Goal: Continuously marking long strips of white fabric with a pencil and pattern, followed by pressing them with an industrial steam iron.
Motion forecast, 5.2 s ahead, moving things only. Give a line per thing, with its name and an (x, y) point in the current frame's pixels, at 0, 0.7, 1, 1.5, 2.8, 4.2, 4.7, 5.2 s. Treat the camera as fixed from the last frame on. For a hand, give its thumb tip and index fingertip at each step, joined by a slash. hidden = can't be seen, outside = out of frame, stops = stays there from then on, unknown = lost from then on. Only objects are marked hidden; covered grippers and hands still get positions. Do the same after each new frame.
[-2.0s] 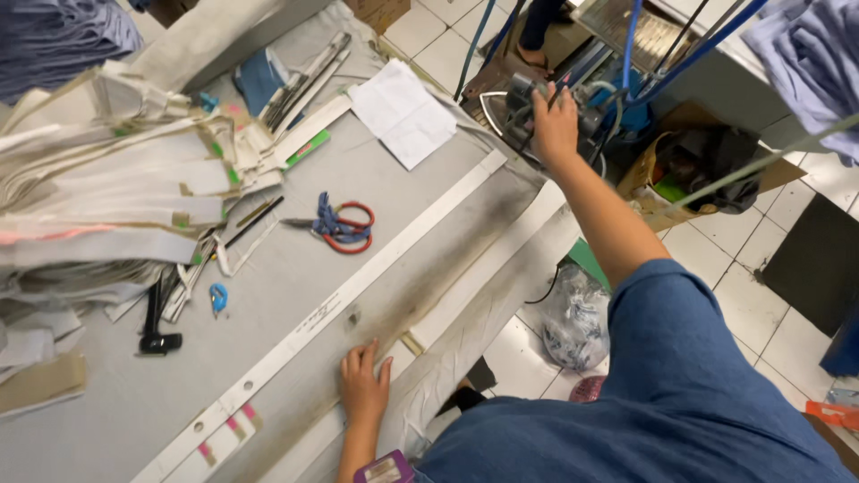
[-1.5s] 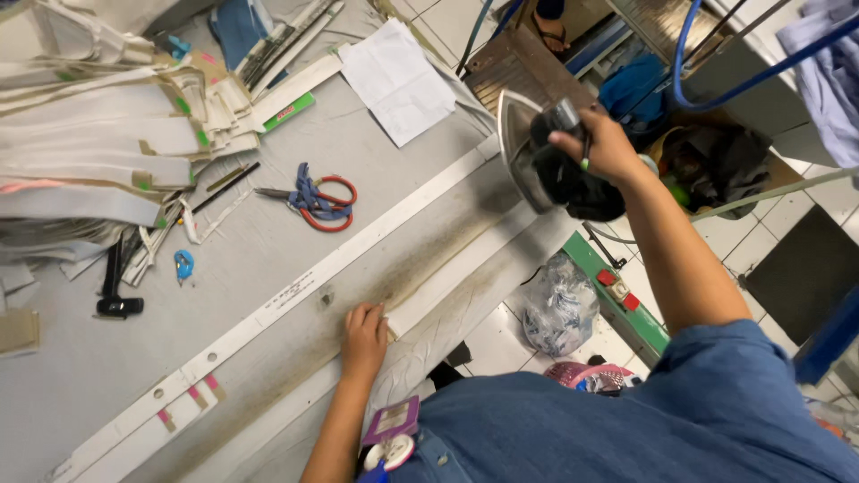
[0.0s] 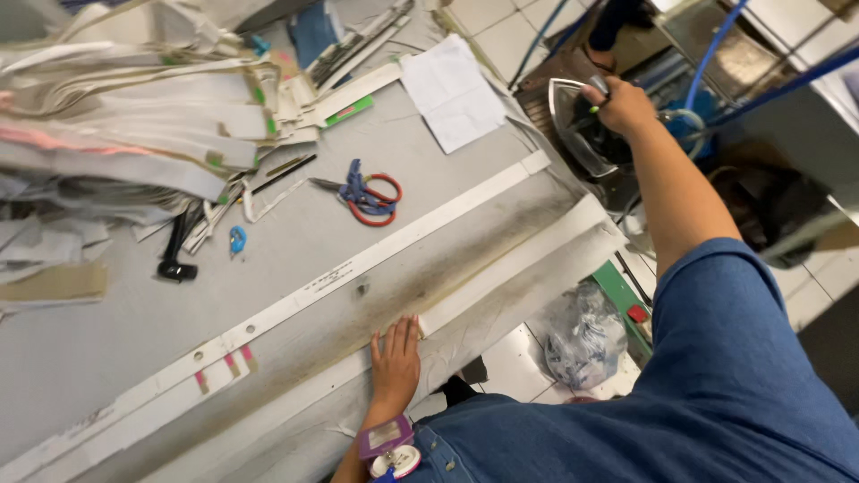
black pencil with green end: (601, 97) (383, 359) outside outside outside (536, 235) (578, 212) (549, 194)
white fabric strip with pink tag: (423, 325) (354, 371) outside outside hidden hidden hidden hidden
white fabric strip with pink tag: (154, 416) (154, 416) (154, 416) (154, 416) outside (307, 389) (352, 338) (294, 380)
left hand: (412, 360)/(415, 329) (377, 414)/(376, 401) outside outside outside unknown
right hand: (579, 94)/(598, 97) (375, 377)/(369, 370) outside outside outside (512, 255)/(518, 238) (562, 207)/(576, 204) (530, 221)/(535, 199)

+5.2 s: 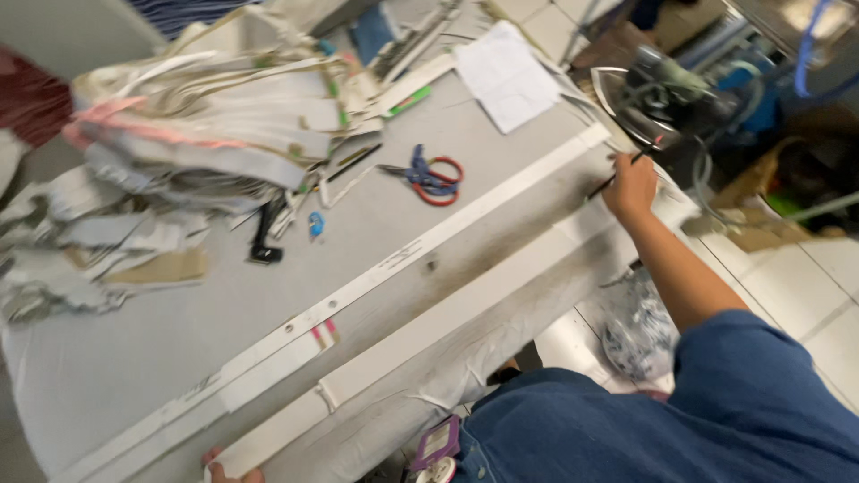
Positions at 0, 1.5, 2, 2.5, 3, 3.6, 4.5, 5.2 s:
black pencil with green end: (623, 169) (447, 244) (471, 218) (523, 298) (386, 398) (363, 369) (358, 367) (638, 184)
long white pattern strip with holes: (365, 282) (344, 301) (345, 302) (390, 384) (390, 401) (362, 379) (378, 362) (432, 329)
white fabric strip with pink tag: (376, 362) (358, 384) (486, 310) stops
right hand: (603, 198)/(608, 175) (446, 264)/(432, 245) (473, 244)/(468, 235) (523, 318)/(514, 308) (377, 425)/(376, 410) (360, 391)/(360, 379) (359, 395)/(359, 378) (628, 208)/(627, 197)

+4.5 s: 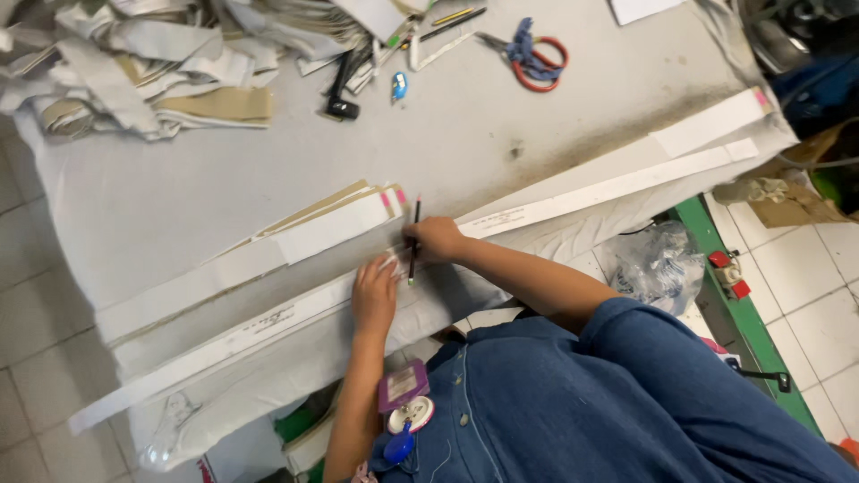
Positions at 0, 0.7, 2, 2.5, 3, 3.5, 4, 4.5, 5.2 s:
steam iron: (799, 30) (799, 30) (799, 30) (799, 30) (779, 35) (785, 121) (740, 127) (688, 145) (609, 174)
black pencil with green end: (415, 240) (736, 102) (737, 104) (780, 110) outside (830, 85) (776, 101) (707, 125) (619, 154)
long white pattern strip with holes: (423, 247) (440, 232) (437, 250) (447, 245) (405, 266) stops
right hand: (413, 266)/(413, 251) (718, 127)/(720, 116) (722, 115)/(727, 114) (761, 112)/(761, 112) outside/(806, 0) (800, 97)/(801, 94) (765, 126)/(753, 111) (698, 149)/(690, 134) (613, 185)/(606, 167)

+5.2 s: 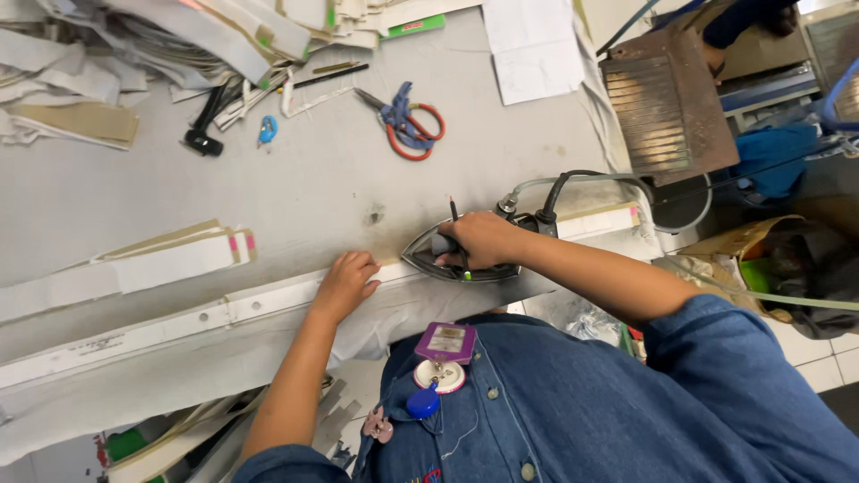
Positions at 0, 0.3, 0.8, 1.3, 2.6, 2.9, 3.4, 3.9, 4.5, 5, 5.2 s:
steam iron: (463, 251) (417, 270) (393, 264) (304, 290) (298, 288) (296, 291) (281, 290) (228, 302) (155, 327) (49, 369) (38, 370)
black pencil with green end: (459, 239) (418, 261) (398, 248) (301, 276) (315, 267) (314, 273) (294, 276) (228, 289) (157, 314) (49, 353) (42, 352)
long white pattern strip with holes: (255, 305) (255, 305) (255, 305) (255, 305) (286, 293) (303, 291) (278, 287) stops
left hand: (378, 293)/(379, 280) (252, 308)/(250, 300) (331, 304)/(328, 290) (258, 313)/(255, 306) outside outside outside (204, 322)/(206, 325) (142, 342)/(143, 348) (60, 387)/(51, 376) (24, 395)/(23, 379)
right hand: (442, 271)/(449, 248) (395, 292)/(403, 265) (372, 275)/(384, 253) (283, 309)/(294, 281) (301, 295)/(300, 273) (300, 291)/(298, 270) (273, 310)/(278, 286) (198, 321)/(219, 292) (137, 350)/(150, 317) (31, 385)/(49, 351) (23, 389)/(41, 353)

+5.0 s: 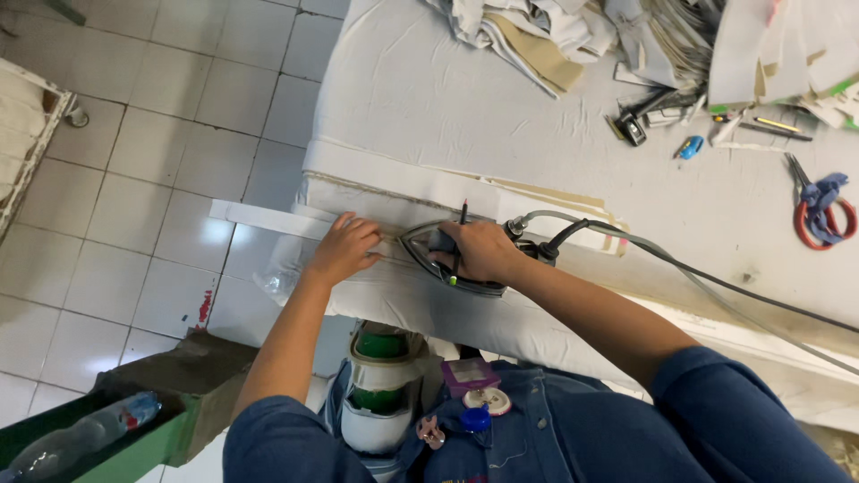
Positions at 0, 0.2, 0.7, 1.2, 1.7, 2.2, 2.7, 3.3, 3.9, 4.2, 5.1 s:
steam iron: (456, 258) (452, 254) (341, 230) (463, 255) (587, 287) (677, 362) outside outside stops
black pencil with green end: (459, 243) (456, 239) (326, 204) (458, 229) (605, 279) (714, 302) outside outside (711, 314) (611, 282) (528, 292)
left hand: (378, 262)/(375, 249) (351, 253)/(354, 239) (289, 264)/(264, 245) (386, 262)/(367, 222) (508, 203)/(505, 164) outside (757, 386)/(763, 380) (594, 322)/(598, 317) (498, 281)/(507, 273) (392, 261)/(402, 253) (392, 251)/(383, 239)
right hand: (440, 264)/(447, 239) (433, 265)/(440, 237) (318, 228)/(325, 207) (429, 246)/(444, 231) (570, 293)/(578, 278) (724, 292)/(724, 288) outside (842, 308)/(847, 295) (685, 331)/(685, 311) (589, 278)/(584, 255) (502, 295)/(493, 286)

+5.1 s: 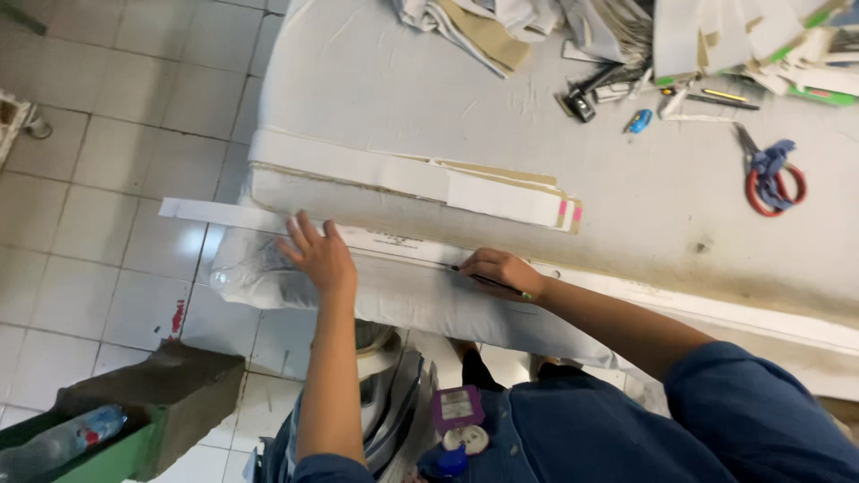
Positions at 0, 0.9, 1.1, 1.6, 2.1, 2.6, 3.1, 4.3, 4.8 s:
black pencil with green end: (491, 282) (633, 317) (652, 322) (814, 355) outside outside outside outside (768, 337)
left hand: (356, 248)/(346, 236) (545, 300)/(557, 287) (574, 297)/(593, 290) (723, 333)/(750, 323) (824, 354)/(856, 350) (856, 357)/outside outside outside (677, 323)/(700, 299)
right hand: (465, 286)/(457, 278) (611, 319)/(602, 313) (659, 324)/(618, 316) (816, 363)/(778, 351) outside outside outside outside (744, 347)/(746, 339)

